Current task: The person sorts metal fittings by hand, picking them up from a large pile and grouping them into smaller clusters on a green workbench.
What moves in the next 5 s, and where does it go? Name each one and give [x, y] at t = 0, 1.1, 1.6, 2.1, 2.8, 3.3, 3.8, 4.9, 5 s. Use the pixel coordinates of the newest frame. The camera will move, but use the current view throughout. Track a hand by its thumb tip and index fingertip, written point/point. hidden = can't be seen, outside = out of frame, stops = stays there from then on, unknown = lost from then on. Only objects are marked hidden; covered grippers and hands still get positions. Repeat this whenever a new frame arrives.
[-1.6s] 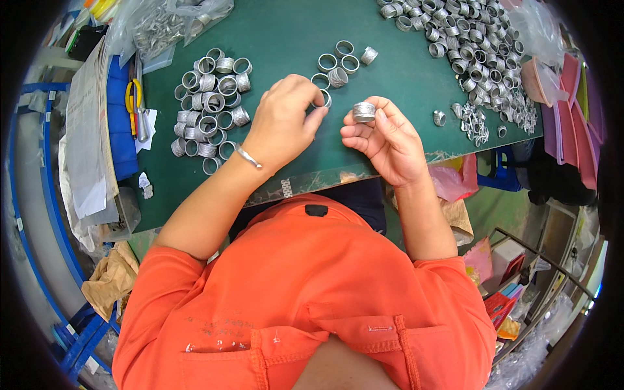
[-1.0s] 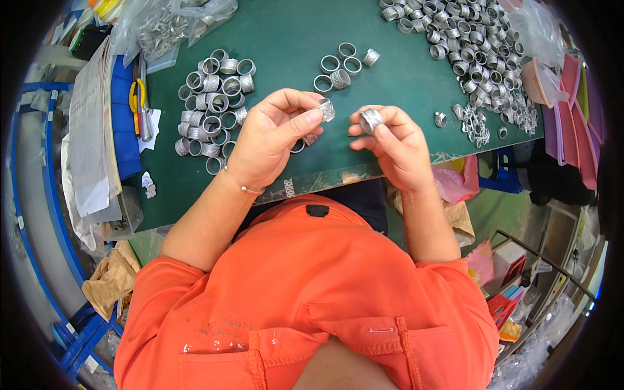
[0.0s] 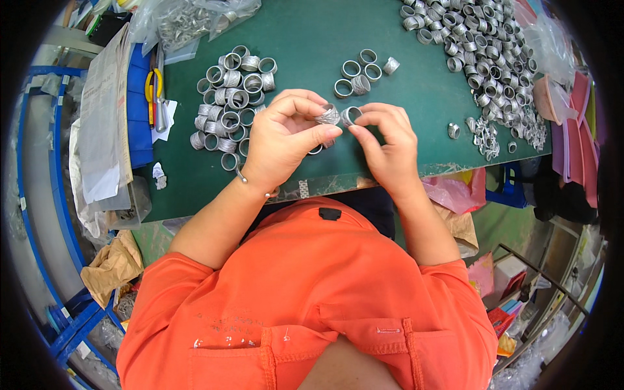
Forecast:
threaded metal ring: [343, 88] [343, 88] [349, 97] [351, 127] hidden hidden hidden hidden hidden
threaded metal ring: [361, 85] [295, 111] [308, 117] [329, 125] [346, 136] [355, 147] hidden hidden hidden
threaded metal ring: [351, 69] [351, 69] [351, 69] [351, 69] [351, 69] [351, 69] [351, 69] [310, 90] [309, 93]
threaded metal ring: [391, 65] [391, 65] [391, 65] [391, 65] [391, 65] [391, 65] [391, 65] [377, 74] [379, 76]
left hand: [329, 129]/[324, 115] [289, 112]/[295, 97] [302, 119]/[309, 100] [322, 133]/[328, 108] [341, 148]/[339, 116] [351, 160]/[353, 131] [332, 108]/[343, 85] [312, 108]/[321, 96] [310, 111]/[319, 99]
right hand: [354, 131]/[359, 125] [352, 123]/[360, 116] [354, 105]/[360, 101] [349, 145]/[369, 104] [470, 175]/[475, 175] [395, 141]/[392, 129] [478, 176]/[485, 174] [383, 87]/[384, 77] [383, 87]/[385, 78]

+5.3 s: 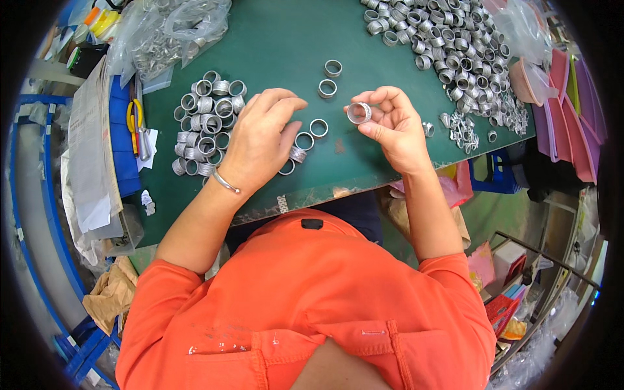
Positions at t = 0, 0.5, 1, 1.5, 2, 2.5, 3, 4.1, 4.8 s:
threaded metal ring: [287, 108] [308, 102] [308, 102] [308, 102] [308, 102] [308, 102] [308, 102] hidden hidden
threaded metal ring: [328, 89] [328, 89] [333, 100] [341, 124] [292, 129] [279, 116] hidden hidden hidden
threaded metal ring: [332, 68] [332, 68] [332, 68] [332, 68] [332, 68] [332, 68] [339, 90] [346, 100] hidden
threaded metal ring: [359, 113] [341, 137] [287, 114] [280, 130] [281, 129] [283, 128] hidden hidden hidden
left hand: [298, 125]/[307, 104] [338, 151]/[340, 117] [282, 109]/[286, 103] [269, 124]/[281, 118] [288, 128]/[293, 118] [278, 129]/[286, 103] [310, 149]/[320, 126] [274, 98]/[278, 85] [199, 132]/[183, 113]
right hand: [361, 122]/[372, 93] [355, 125]/[341, 125] [337, 110]/[341, 98] [342, 139]/[347, 107] [320, 111]/[322, 107] [315, 98]/[306, 83] [341, 103]/[348, 65] [350, 89]/[339, 99] [238, 145]/[234, 86]

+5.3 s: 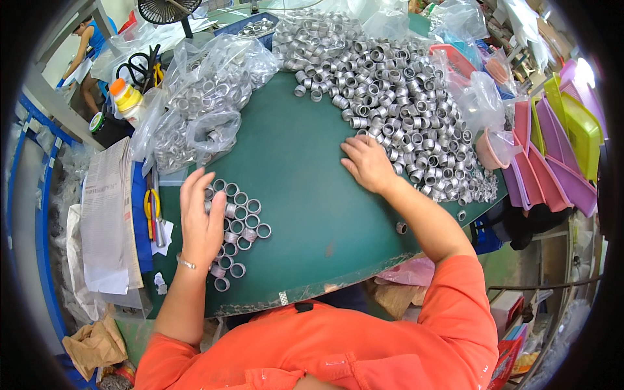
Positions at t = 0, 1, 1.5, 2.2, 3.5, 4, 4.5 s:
few metal rings: hidden [404, 77] [418, 62] [370, 139] [363, 275] hidden hidden
left hand: [218, 195]/[211, 175] [317, 89]/[304, 79] [314, 88]/[300, 80] [366, 153]/[367, 127] [360, 280]/[373, 264] [346, 266]/[353, 247] [311, 175]/[310, 147]
right hand: [345, 162]/[344, 145] [404, 63]/[405, 68] [413, 45]/[410, 49] [377, 144]/[374, 145] [372, 246]/[352, 248] [424, 250]/[416, 250] [432, 191]/[437, 182]

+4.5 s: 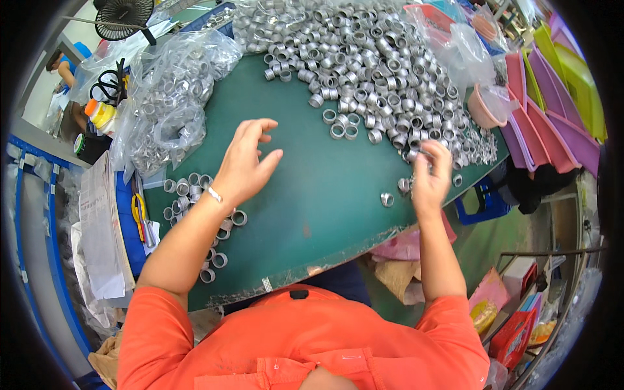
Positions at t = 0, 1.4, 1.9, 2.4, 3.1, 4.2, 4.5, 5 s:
batch of metal rings: hidden [319, 68] [312, 116] [312, 138] [312, 132] [316, 160] stops
batch of metal rings: hidden hidden hidden hidden [312, 59] [318, 69] [307, 86] [313, 128]
left hand: [278, 155]/[273, 127] [307, 58]/[290, 48] [312, 90]/[303, 84] [294, 116]/[296, 116] [325, 173]/[319, 150] [313, 47]/[312, 56] [300, 64]/[305, 71] [306, 115]/[315, 104]
right hand: [419, 156]/[423, 146] [322, 62]/[337, 47] [310, 104]/[313, 82] [303, 139]/[305, 119] [337, 54]/[339, 51] [322, 56]/[325, 59] [309, 78]/[311, 79] [329, 142]/[329, 140]

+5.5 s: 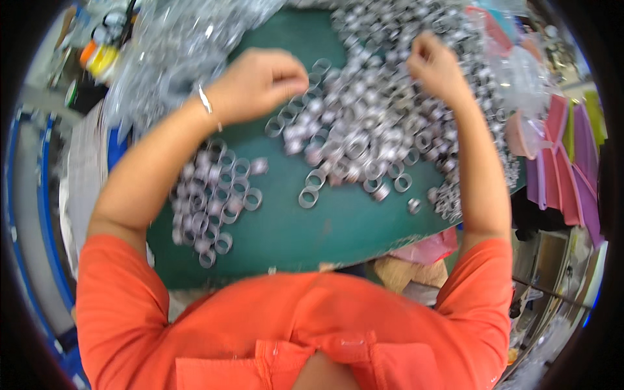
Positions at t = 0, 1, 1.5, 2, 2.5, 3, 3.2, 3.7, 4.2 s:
handful of metal rings: hidden hidden hidden hidden outside [475, 41] [505, 189] hidden hidden
left hand: [298, 90]/[298, 87] [304, 88]/[300, 75] [326, 108]/[317, 96] [330, 121]/[317, 102] [331, 124]/[316, 104] [324, 116]/[312, 99] [318, 109]/[308, 92] [314, 99]/[304, 87] [312, 107]/[304, 103]
right hand: [410, 60]/[409, 54] [396, 32]/[397, 28] [410, 103]/[405, 95] [451, 8]/[448, 4] outside [477, 27]/[470, 16] [523, 188]/[517, 167] [428, 223]/[426, 221] [386, 196]/[397, 184]

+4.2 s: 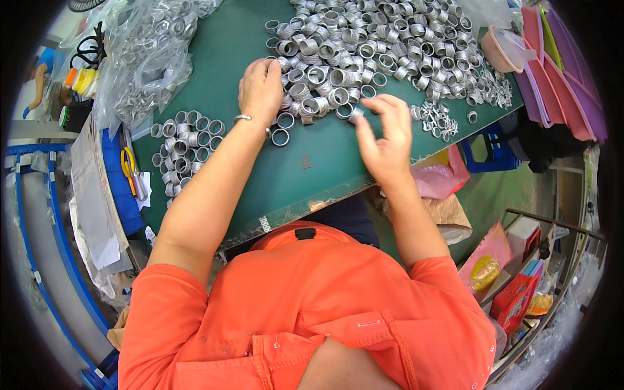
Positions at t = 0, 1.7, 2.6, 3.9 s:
threaded metal ring: [356, 115] [348, 163] [364, 178] hidden
left hand: [273, 61]/[269, 62] [316, 174]/[319, 157] [353, 187]/[364, 162] [314, 160]/[305, 122]
right hand: [361, 120]/[366, 103] [360, 171]/[352, 151] [377, 177]/[377, 164] [365, 165]/[363, 156]

